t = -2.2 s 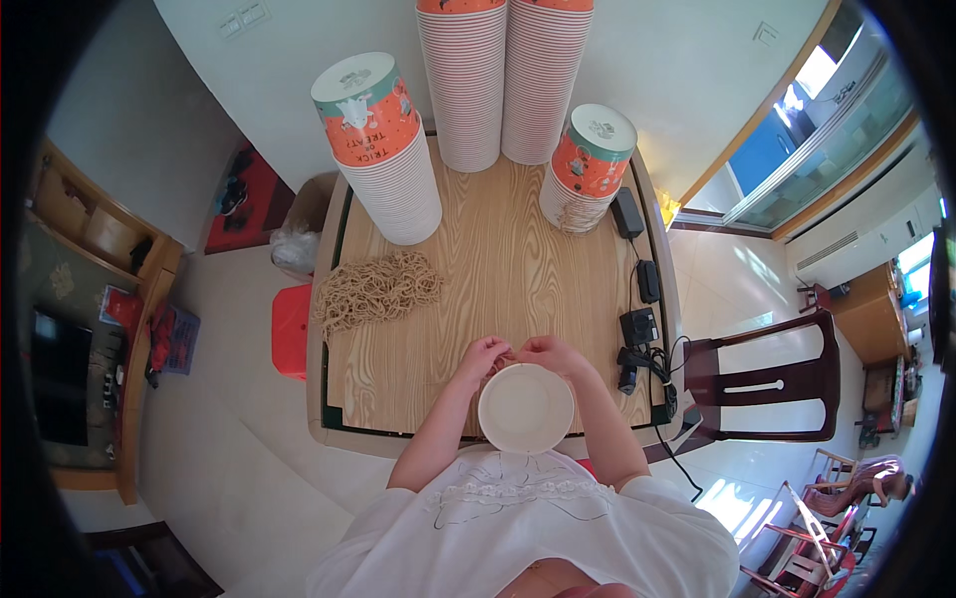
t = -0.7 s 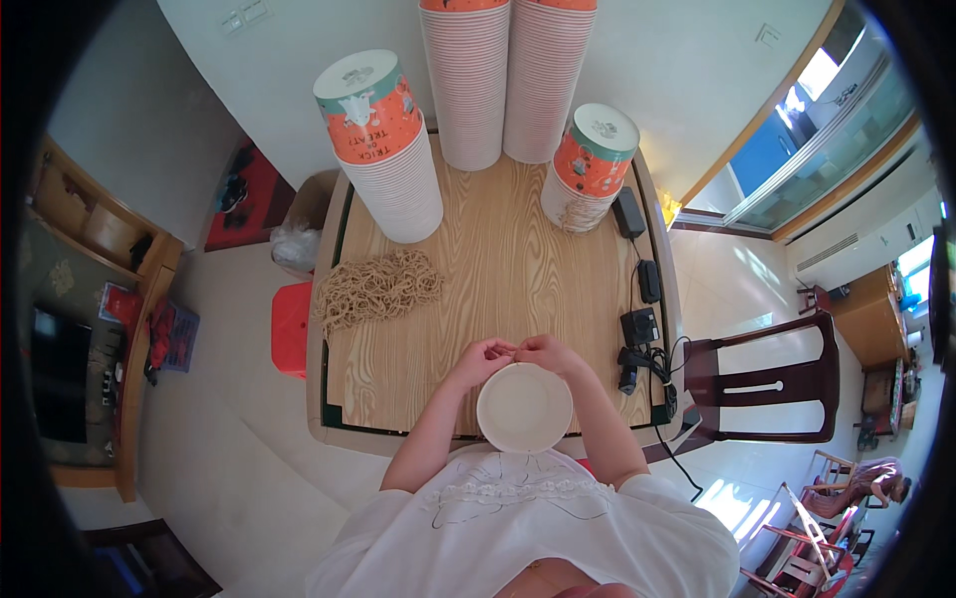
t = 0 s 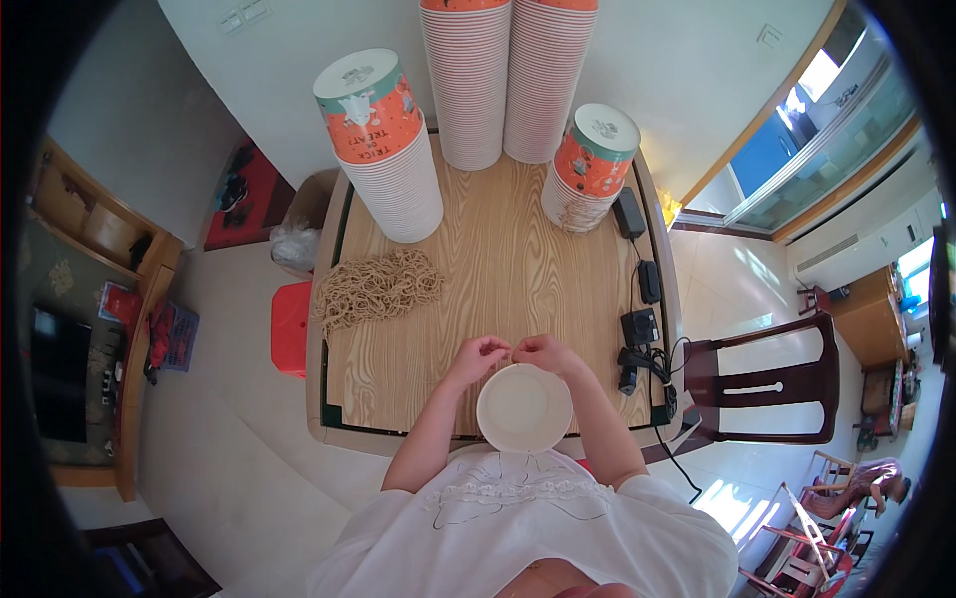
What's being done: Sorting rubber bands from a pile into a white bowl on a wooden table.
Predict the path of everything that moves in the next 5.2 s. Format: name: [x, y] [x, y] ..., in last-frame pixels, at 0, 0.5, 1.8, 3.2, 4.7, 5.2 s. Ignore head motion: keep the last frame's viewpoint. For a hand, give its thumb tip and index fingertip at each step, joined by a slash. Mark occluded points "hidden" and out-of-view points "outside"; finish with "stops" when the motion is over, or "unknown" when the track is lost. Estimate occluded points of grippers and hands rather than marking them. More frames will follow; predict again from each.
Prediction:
white paper bucket: [524, 408] [525, 409] [527, 408] [527, 408] [524, 409] [514, 352]
piece of tan twine: [509, 354] [512, 355] [513, 356] [522, 356] [490, 342] [472, 361]
left hand: [506, 353]/[509, 348] [507, 357]/[510, 353] [502, 354]/[501, 349] [513, 350]/[514, 347] [470, 335]/[474, 332] [462, 358]/[479, 341]
right hand: [515, 356]/[518, 361] [519, 357]/[521, 362] [523, 356]/[524, 363] [529, 346]/[527, 357] [527, 353]/[528, 345] [558, 357]/[560, 348]

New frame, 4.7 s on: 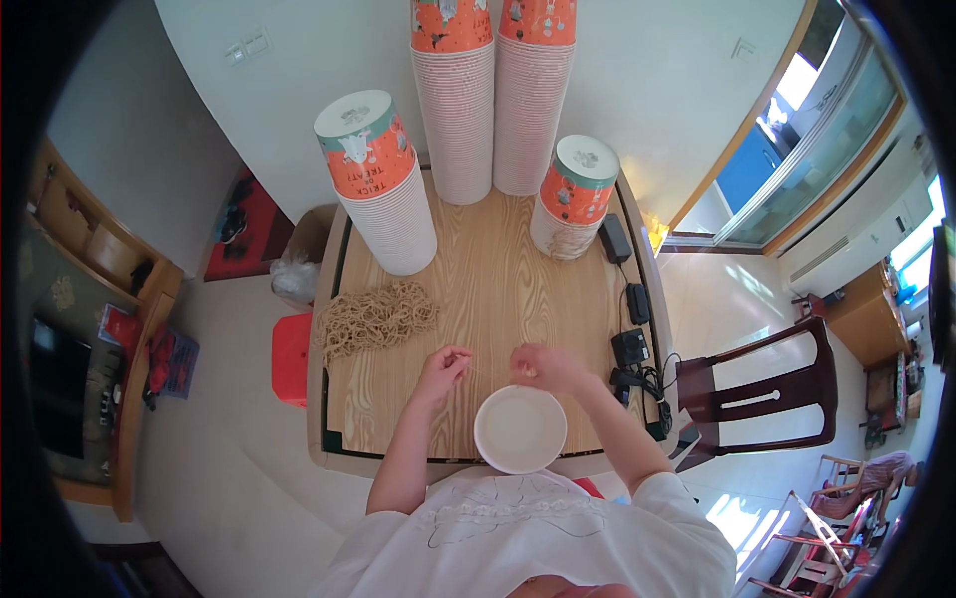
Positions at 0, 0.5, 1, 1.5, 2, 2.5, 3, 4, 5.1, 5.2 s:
white paper bucket: [520, 429] [510, 376] [514, 369] [493, 404] stops
piece of tan twine: [485, 366] [468, 381] [503, 350] [492, 367] [493, 389] [491, 383] [511, 369] [515, 369] [522, 379] [522, 379]
left hand: [467, 359]/[470, 357] [459, 379]/[474, 363] [472, 373]/[482, 367] [493, 375]/[494, 379] [475, 399]/[466, 400] [516, 392]/[509, 361] [506, 378]/[504, 371] [513, 375]/[512, 369] [513, 378]/[509, 379] [513, 378]/[509, 379]
right hand: [522, 375]/[522, 368] [553, 379]/[553, 370] [532, 328]/[537, 319] [505, 376]/[499, 360] [519, 382]/[511, 385] [504, 380]/[493, 377] [519, 371]/[513, 371] [520, 369]/[525, 376] [533, 369]/[532, 368] [532, 371]/[530, 369]

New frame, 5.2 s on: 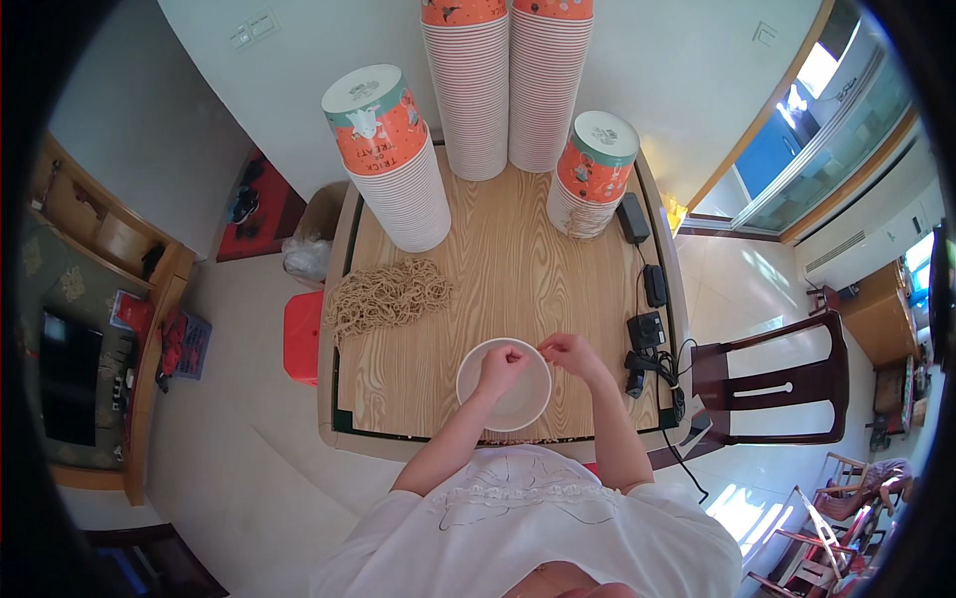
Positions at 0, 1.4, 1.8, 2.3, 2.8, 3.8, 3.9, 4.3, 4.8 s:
white paper bucket: [503, 386] [539, 408] [541, 410] [542, 411] [544, 408] [534, 416] stops
piece of tan twine: [535, 360] [527, 366] [528, 405] [527, 413] [529, 407] [522, 418] stops
left hand: [526, 359]/[521, 360] [525, 358]/[520, 353] [536, 354]/[540, 354] [540, 353]/[540, 354] [530, 374]/[527, 365] [518, 372]/[525, 369] stops
right hand: [546, 352]/[543, 350] [534, 350]/[535, 348] [537, 347]/[539, 346] [541, 345]/[541, 345] [539, 354]/[540, 352] [528, 358]/[526, 359] stops

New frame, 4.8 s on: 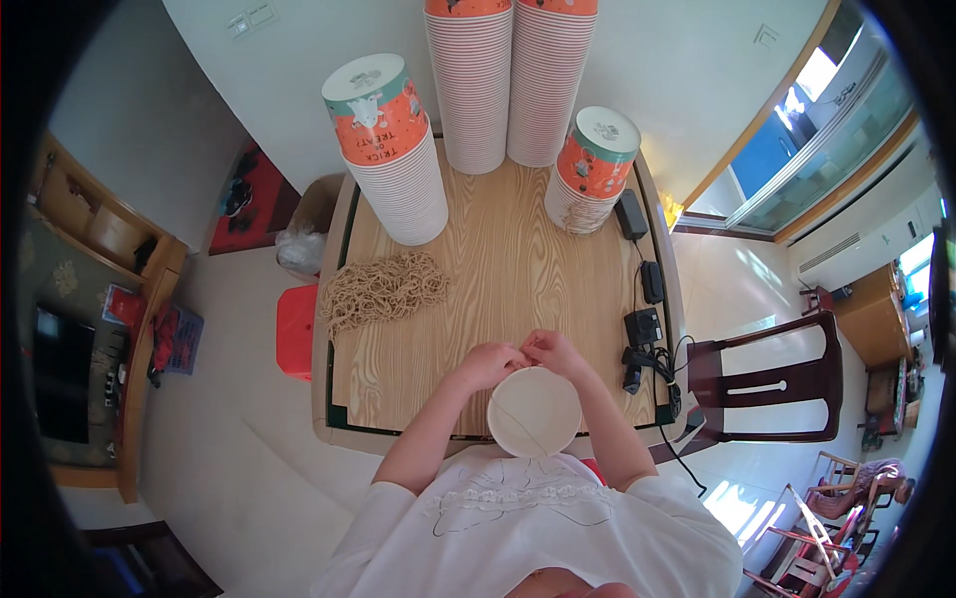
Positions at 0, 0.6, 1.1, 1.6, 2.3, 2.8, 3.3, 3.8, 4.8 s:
piece of tan twine: [517, 419] [530, 409] [534, 410] [534, 408] [534, 410] [534, 408] [533, 409] [540, 403] [552, 407]
left hand: [518, 370]/[524, 367] [521, 365]/[521, 364] [514, 356]/[520, 360] [510, 357]/[514, 360] [511, 359]/[514, 358] [511, 360]/[513, 357] [512, 359]/[514, 357] [505, 355]/[507, 355] [517, 367]/[518, 360]

